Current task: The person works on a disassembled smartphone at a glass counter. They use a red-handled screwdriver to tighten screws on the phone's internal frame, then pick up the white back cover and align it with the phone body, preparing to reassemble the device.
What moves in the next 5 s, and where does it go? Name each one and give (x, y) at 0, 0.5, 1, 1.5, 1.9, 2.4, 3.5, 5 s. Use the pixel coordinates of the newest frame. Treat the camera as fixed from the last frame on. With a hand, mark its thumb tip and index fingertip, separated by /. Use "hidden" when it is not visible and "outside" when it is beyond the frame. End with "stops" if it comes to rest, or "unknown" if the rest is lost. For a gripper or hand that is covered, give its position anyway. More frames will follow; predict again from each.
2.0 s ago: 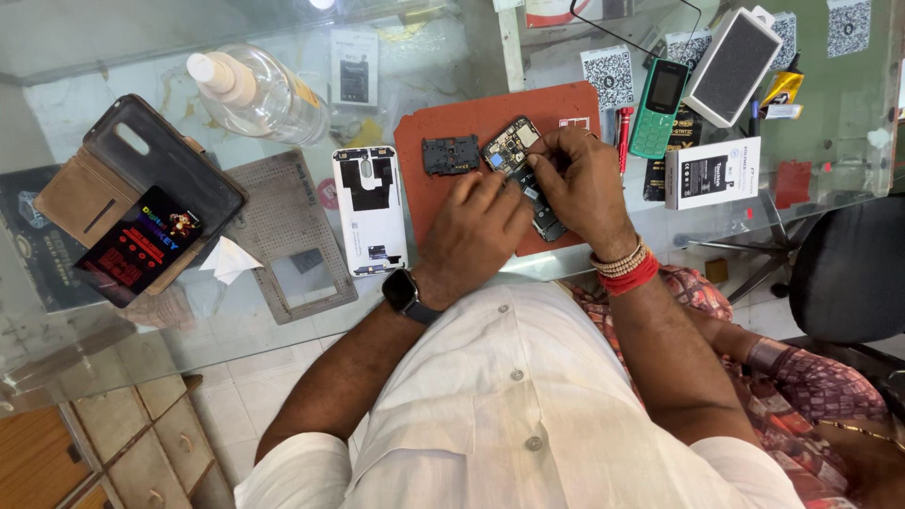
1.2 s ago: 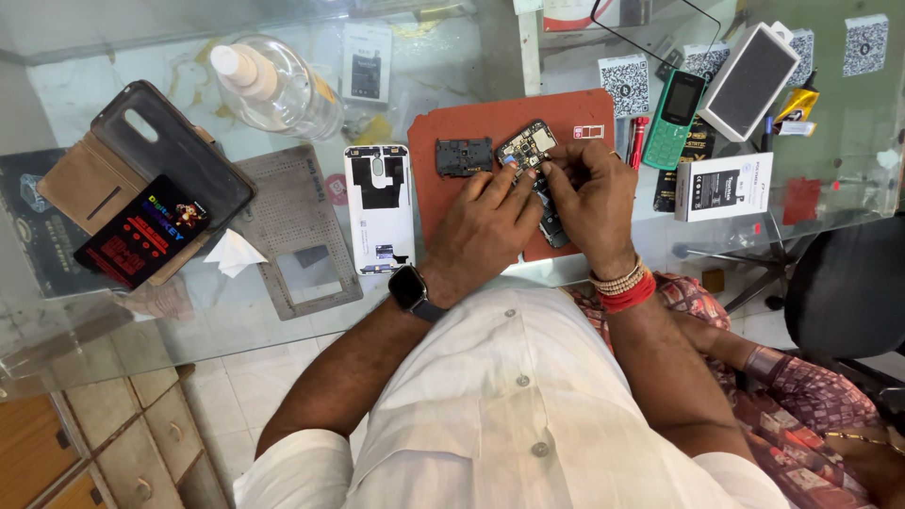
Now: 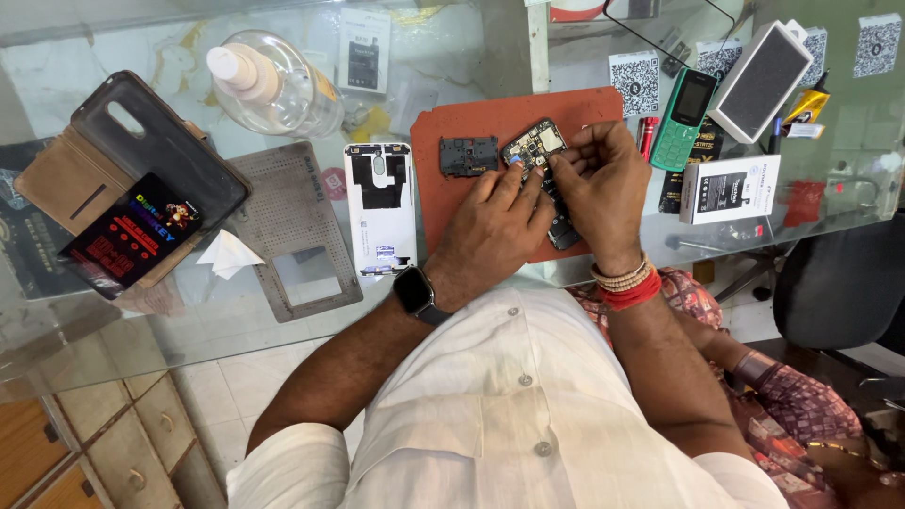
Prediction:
opened black smartphone body: (552, 184) (543, 186) (541, 189) (556, 203) (580, 225) (590, 229) stops
left hand: (533, 213)/(536, 193) (524, 215)/(525, 196) (524, 219)/(524, 197) (538, 236)/(542, 210) (558, 259)/(564, 233) (571, 265)/(580, 237) (577, 259)/(580, 236) (575, 258)/(579, 234)
right hand: (554, 155)/(578, 140) (547, 151)/(566, 140) (541, 159)/(558, 144) (562, 165)/(571, 154) (591, 213)/(605, 200) (600, 212)/(610, 212) (611, 223)/(595, 194) (610, 223)/(595, 193)

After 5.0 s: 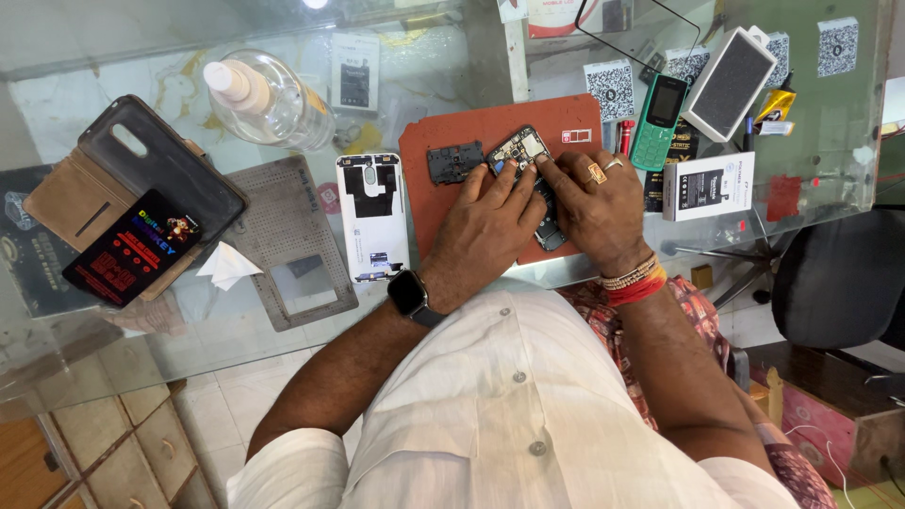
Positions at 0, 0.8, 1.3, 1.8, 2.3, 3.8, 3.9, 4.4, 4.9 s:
opened black smartphone body: (539, 187) (543, 195) (543, 223) (653, 253) (707, 283) (589, 323) (594, 325) (606, 317) (598, 305)
left hand: (527, 218)/(530, 196) (509, 232)/(502, 210) (499, 261)/(484, 246) (595, 213)/(600, 205) (669, 245)/(669, 239) (548, 279)/(559, 267) (554, 280)/(564, 268) (580, 274)/(580, 273) (537, 257)/(563, 250)
right hand: (557, 184)/(540, 155) (555, 189)/(565, 147) (535, 254)/(600, 189) (634, 290)/(714, 218) (695, 223)/(688, 216) (627, 260)/(617, 251) (629, 262)/(621, 249) (596, 263)/(601, 250) (578, 247)/(587, 239)

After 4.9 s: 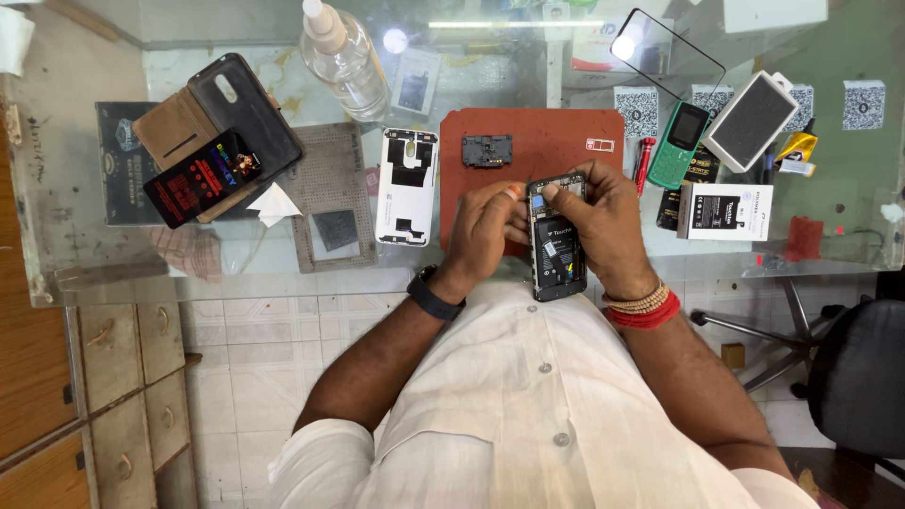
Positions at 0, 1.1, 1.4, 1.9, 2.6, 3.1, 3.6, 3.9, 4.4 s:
opened black smartphone body: (559, 238) (578, 201) (574, 193) (545, 180) (545, 169) (548, 175) (547, 178) (548, 172) (550, 168)
black plastic motherboard cover: (486, 150) (486, 150) (486, 150) (489, 150) (494, 137) (502, 141) (587, 118) (609, 137) (648, 123)
left hand: (509, 188)/(536, 192) (504, 183)/(511, 185) (459, 184)/(448, 160) (462, 170)/(472, 120) (467, 141)/(464, 136) (471, 132)/(468, 135) (479, 152)/(477, 141) (528, 226)/(530, 216) (505, 212)/(511, 197)
right hand: (550, 190)/(559, 184) (555, 228)/(562, 182) (552, 220)/(556, 179) (524, 205)/(525, 162) (518, 197)/(530, 156) (546, 167)/(550, 142) (598, 115)/(602, 109) (618, 127)/(624, 123) (656, 115)/(664, 111)

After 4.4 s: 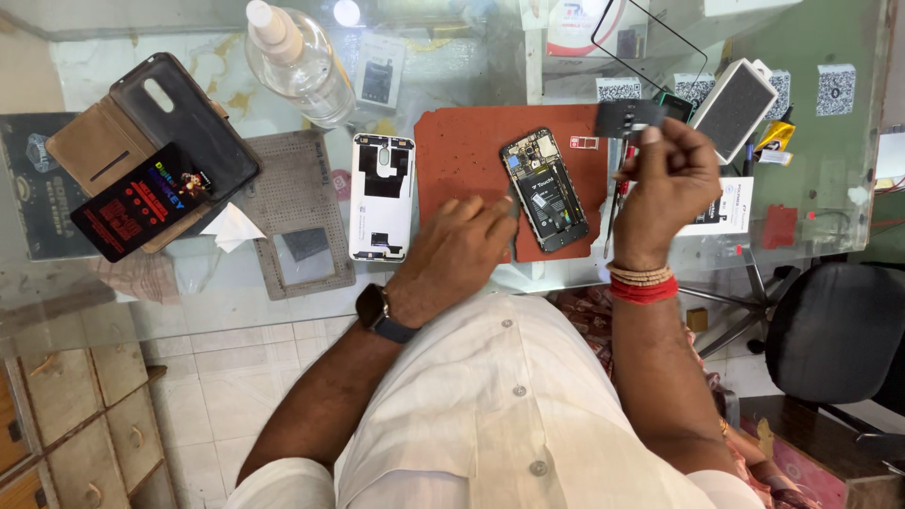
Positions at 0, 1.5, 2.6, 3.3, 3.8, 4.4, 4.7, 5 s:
opened black smartphone body: (544, 189) (538, 189) (537, 187) (535, 183) (530, 173) (533, 175) (544, 176) (548, 179)
black plastic motherboard cover: (629, 119) (527, 149) (526, 149) (522, 145) (514, 135) (517, 135) (528, 135) (531, 138)
left hand: (498, 239)/(504, 222) (491, 205)/(496, 194) (484, 193)/(496, 179) (507, 192)/(505, 179) (501, 182)/(502, 171) (511, 186)/(513, 153) (519, 183)/(516, 155) (524, 182)/(534, 134)
right hand: (653, 128)/(660, 124) (550, 150)/(558, 144) (540, 151)/(559, 145) (543, 138)/(559, 143) (533, 122)/(552, 135) (534, 123)/(551, 131) (573, 123)/(573, 127) (556, 126)/(563, 130)

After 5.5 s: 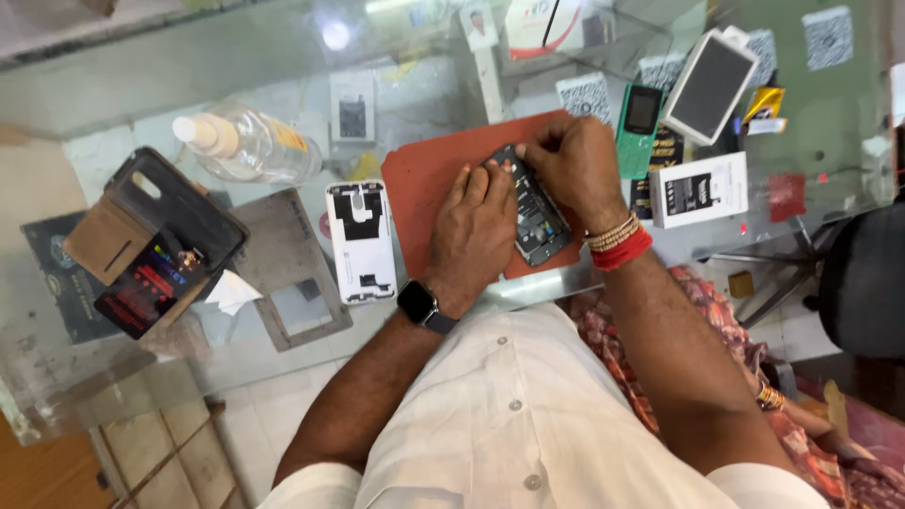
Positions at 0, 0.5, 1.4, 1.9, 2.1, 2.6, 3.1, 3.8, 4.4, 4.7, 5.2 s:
opened black smartphone body: (526, 206) (537, 213) (550, 225) (551, 223) (551, 225) (548, 225) (547, 221) (545, 218) (538, 216) (539, 217) (528, 215)
black plastic motherboard cover: (502, 167) (515, 174) (525, 187) (528, 186) (529, 189) (531, 190) (530, 189) (521, 181) (514, 182) (514, 182) (502, 180)
red-handled screwdriver: hidden hidden (603, 158) (608, 144) (574, 152) (548, 159) (545, 157) (539, 130) stops
left hand: (506, 211)/(506, 169) (517, 215)/(521, 172) (533, 222)/(539, 182) (521, 213)/(520, 177) (524, 210)/(524, 173) (519, 212)/(519, 166) (517, 207)/(517, 168) (515, 197)/(512, 159) (498, 193)/(492, 180) (497, 189)/(498, 170) (508, 238)/(505, 205)
right hand: (523, 147)/(537, 146) (554, 159)/(562, 154) (608, 178)/(631, 176) (610, 167)/(625, 163) (581, 177)/(585, 165) (543, 194)/(529, 162) (541, 195)/(529, 160) (540, 191)/(529, 152) (531, 181)/(530, 146) (530, 179)/(527, 145) (524, 176)/(517, 141)

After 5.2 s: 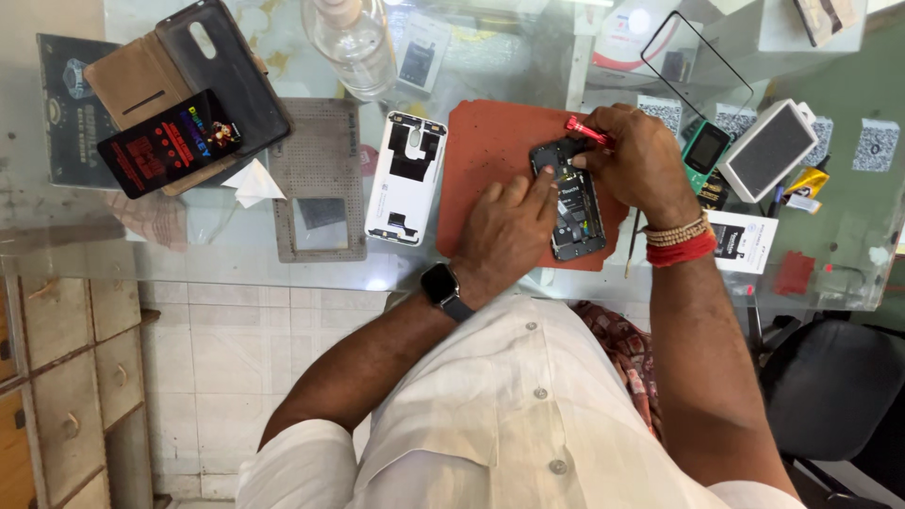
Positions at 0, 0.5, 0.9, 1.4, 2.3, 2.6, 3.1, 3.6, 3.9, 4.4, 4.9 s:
opened black smartphone body: (568, 199) (557, 192) (556, 181) (563, 167) (593, 187) (580, 195) hidden hidden hidden (561, 197) (571, 196)
black plastic motherboard cover: (556, 158) (546, 153) (546, 140) (554, 127) (583, 143) (569, 156) hidden hidden hidden (547, 162) (563, 156)
red-handled screwdriver: (590, 133) (591, 113) (592, 98) (633, 137) (709, 161) (660, 184) (554, 158) (543, 154) (546, 153) (582, 159) (604, 175)
left hand: (543, 215)/(551, 182) (545, 211)/(546, 167) (563, 210)/(541, 154) (570, 200)/(559, 135) (607, 225)/(602, 149) (604, 231)/(590, 168) (602, 234)/(596, 182) (599, 233)/(586, 180) (599, 237)/(590, 186) (604, 241)/(600, 186) (596, 238)/(596, 184)
right hand: (575, 162)/(582, 126) (562, 131)/(575, 126) (565, 122)/(574, 118) (610, 128)/(616, 132) (695, 177)/(689, 159) (633, 178)/(652, 171) (546, 164)/(562, 116) (537, 162)/(546, 117) (537, 162)/(550, 117) (565, 167)/(600, 124) (581, 178)/(621, 139)

